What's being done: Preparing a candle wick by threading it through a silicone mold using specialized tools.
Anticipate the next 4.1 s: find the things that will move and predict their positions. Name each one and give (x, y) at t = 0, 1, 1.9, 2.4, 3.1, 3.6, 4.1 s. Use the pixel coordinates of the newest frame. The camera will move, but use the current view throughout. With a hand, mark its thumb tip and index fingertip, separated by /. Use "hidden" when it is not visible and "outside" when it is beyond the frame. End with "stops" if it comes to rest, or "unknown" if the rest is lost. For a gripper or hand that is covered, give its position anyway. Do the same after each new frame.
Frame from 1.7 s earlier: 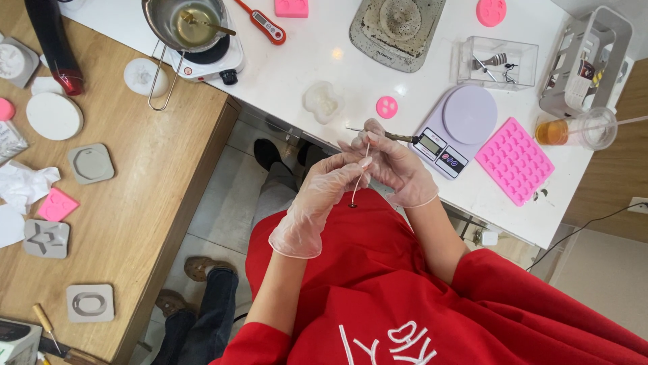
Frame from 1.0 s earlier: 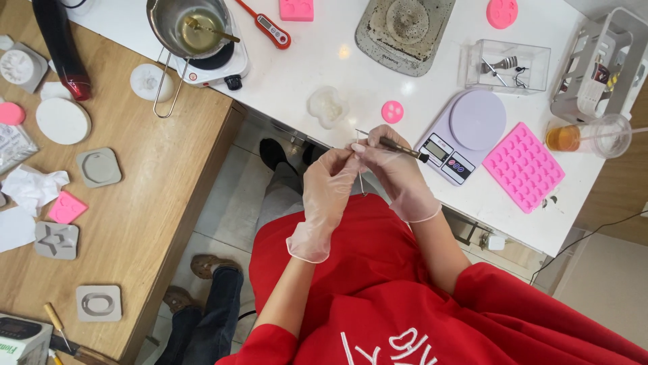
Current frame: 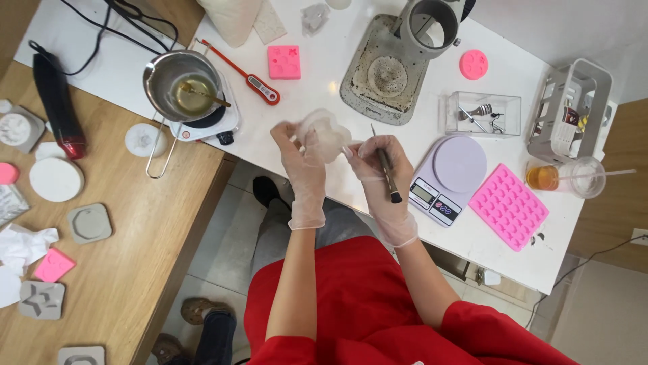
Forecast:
translucent flower-shaped silicone mold: (324, 137) (317, 240) (331, 246) (335, 278) (326, 255) (320, 266) (321, 273)
white candle wick with metal tab: (349, 150) (317, 257) (336, 258) hidden hidden hidden hidden
dark-handled metal awl: (387, 170) (342, 292) (394, 308) (419, 332) (393, 298) (379, 298) (374, 308)
left hand: (313, 131)/(296, 124) (277, 188)/(308, 192) (290, 207)/(305, 209) (299, 209)/(312, 227) (286, 206)/(302, 224) (287, 215)/(304, 232) (289, 221)/(308, 237)
right hand: (347, 155)/(364, 154) (339, 257)/(338, 257) (357, 279)/(379, 266) (374, 282)/(350, 251) (356, 260)/(376, 265) (334, 261)/(359, 266) (334, 276)/(353, 279)

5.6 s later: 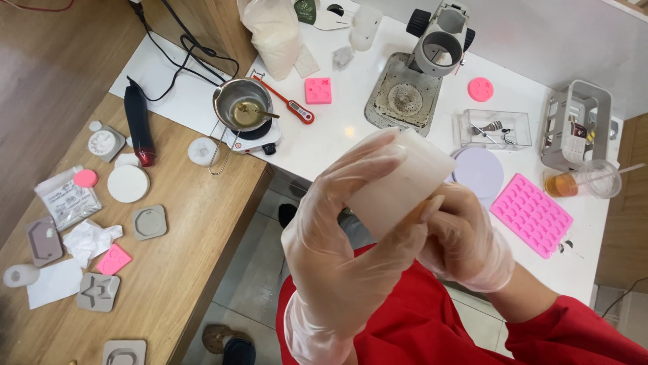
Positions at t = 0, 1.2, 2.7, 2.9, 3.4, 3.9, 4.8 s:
translucent flower-shaped silicone mold: (403, 182) (432, 177) (377, 157) (367, 156) (327, 157) (318, 170) (305, 167)
white candle wick with metal tab: hidden hidden (412, 194) (409, 190) (409, 222) hidden hidden
dark-handled metal awl: (437, 201) (438, 164) (389, 163) (404, 180) (385, 204) (363, 162) (365, 170)
left hand: (424, 209)/(388, 169) (454, 207)/(426, 158) (366, 151)/(356, 135) (372, 155)/(347, 131) (306, 147)/(297, 125) (284, 155)/(290, 156) (283, 155)/(280, 158)
right hand: (403, 232)/(403, 222) (421, 207)/(417, 219) (389, 180)/(409, 163) (385, 179)/(409, 162) (381, 208)/(398, 197) (367, 168)/(370, 162) (367, 139)/(376, 132)

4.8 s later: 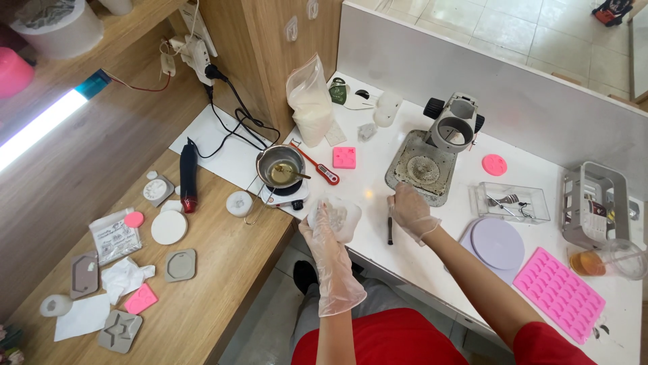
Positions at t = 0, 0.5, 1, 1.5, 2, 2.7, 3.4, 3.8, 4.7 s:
translucent flower-shaped silicone mold: (336, 217) (347, 218) (349, 214) (370, 215) (369, 215) (371, 220) (372, 215) (362, 213) (369, 218)
left hand: (318, 205)/(314, 207) (321, 201)/(327, 208) (320, 205)/(330, 210) (346, 207)/(346, 208) (338, 204)/(344, 216) (342, 204)/(350, 216) (351, 205)/(350, 209) (339, 203)/(343, 211) (340, 204)/(350, 215)
right hand: (392, 195)/(401, 190) (406, 174)/(401, 184) (364, 219)/(369, 211) (376, 212)/(370, 198) (374, 208)/(383, 200) (382, 209)/(393, 199) (380, 200)/(372, 192) (374, 218)/(381, 208) (371, 212)/(374, 204)

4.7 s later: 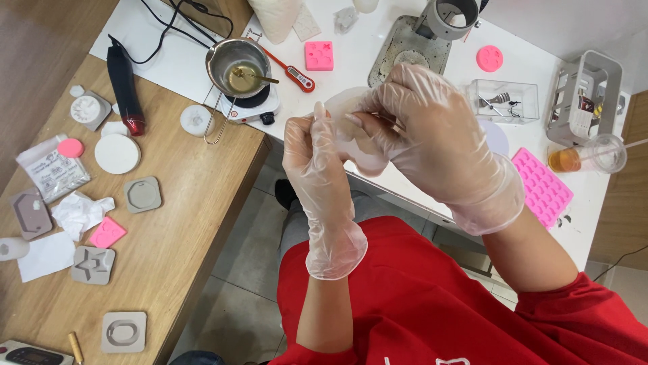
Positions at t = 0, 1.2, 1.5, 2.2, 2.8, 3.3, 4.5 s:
translucent flower-shaped silicone mold: (356, 130) (359, 138) (359, 137) (363, 142) (364, 133) (375, 136) (378, 149)
left hand: (318, 113)/(332, 126) (324, 113)/(336, 131) (325, 114)/(337, 132) (329, 116)/(340, 128) (333, 116)/(338, 108) (372, 129)/(376, 115) (374, 134)/(381, 132)
right hand: (361, 121)/(365, 109) (360, 123)/(371, 112) (357, 122)/(370, 113) (354, 126)/(360, 117) (367, 122)/(383, 113) (393, 101)/(380, 99) (369, 136)/(382, 129)

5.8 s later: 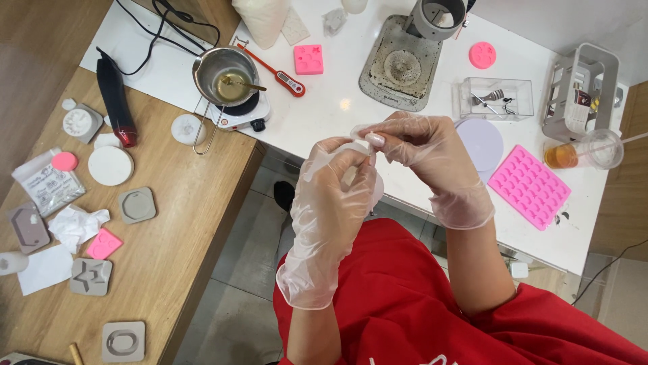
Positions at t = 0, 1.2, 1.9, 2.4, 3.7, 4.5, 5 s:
translucent flower-shaped silicone mold: (360, 177) (365, 188) (365, 206) (368, 212) (373, 218) (371, 207) (372, 205)
white candle wick with metal tab: hidden (369, 147) (370, 207) (370, 211) (370, 219) (370, 220) (376, 215)
dark-handled metal awl: hidden hidden hidden hidden hidden (406, 154) (397, 166)
left hand: (372, 161)/(370, 152) (368, 164)/(370, 169) (376, 186)/(381, 193) (381, 190)/(391, 190) (383, 201)/(398, 199) (382, 187)/(393, 189) (386, 186)/(389, 186)
right hand: (371, 141)/(364, 130) (386, 145)/(368, 136) (394, 169)/(375, 151) (402, 174)/(380, 154) (407, 184)/(391, 168) (414, 167)/(396, 146) (401, 176)/(384, 160)

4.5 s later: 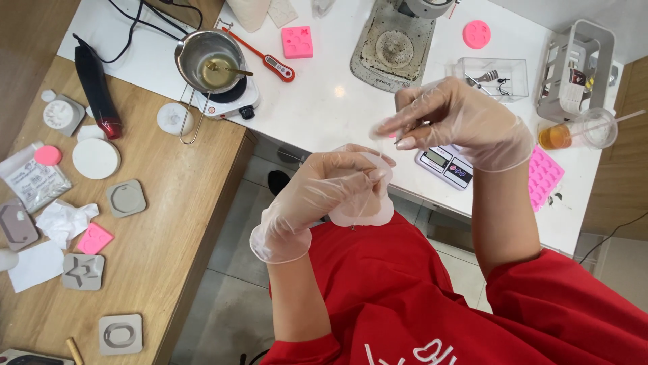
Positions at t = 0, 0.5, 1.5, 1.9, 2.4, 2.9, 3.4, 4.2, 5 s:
translucent flower-shaped silicone mold: (362, 195) (363, 193) (359, 189) (359, 188) (349, 163) (346, 169) (339, 172) (318, 142) (317, 154)
white candle wick with metal tab: (361, 208) (367, 203) (367, 185) (369, 178) (343, 116) (344, 127) (334, 131) (354, 185) (347, 192)
dark-handled metal awl: (399, 138) (390, 150) hidden hidden (371, 111) (345, 119) (334, 122) (335, 136) (307, 144)
left hand: (374, 174)/(385, 175) (378, 172)/(382, 172) (378, 169)/(372, 173) (377, 168)/(371, 168) (350, 143)/(355, 140) (344, 145)/(345, 134) (336, 146)/(333, 134) (292, 136)/(290, 117) (280, 129)/(292, 145)
right hand: (407, 151)/(389, 130) (393, 162)/(376, 144) (390, 151)/(378, 138) (392, 147)/(379, 134) (380, 122)/(368, 110) (354, 127)/(347, 121) (341, 130)/(335, 124) (336, 140)/(341, 130) (317, 149)/(320, 142)

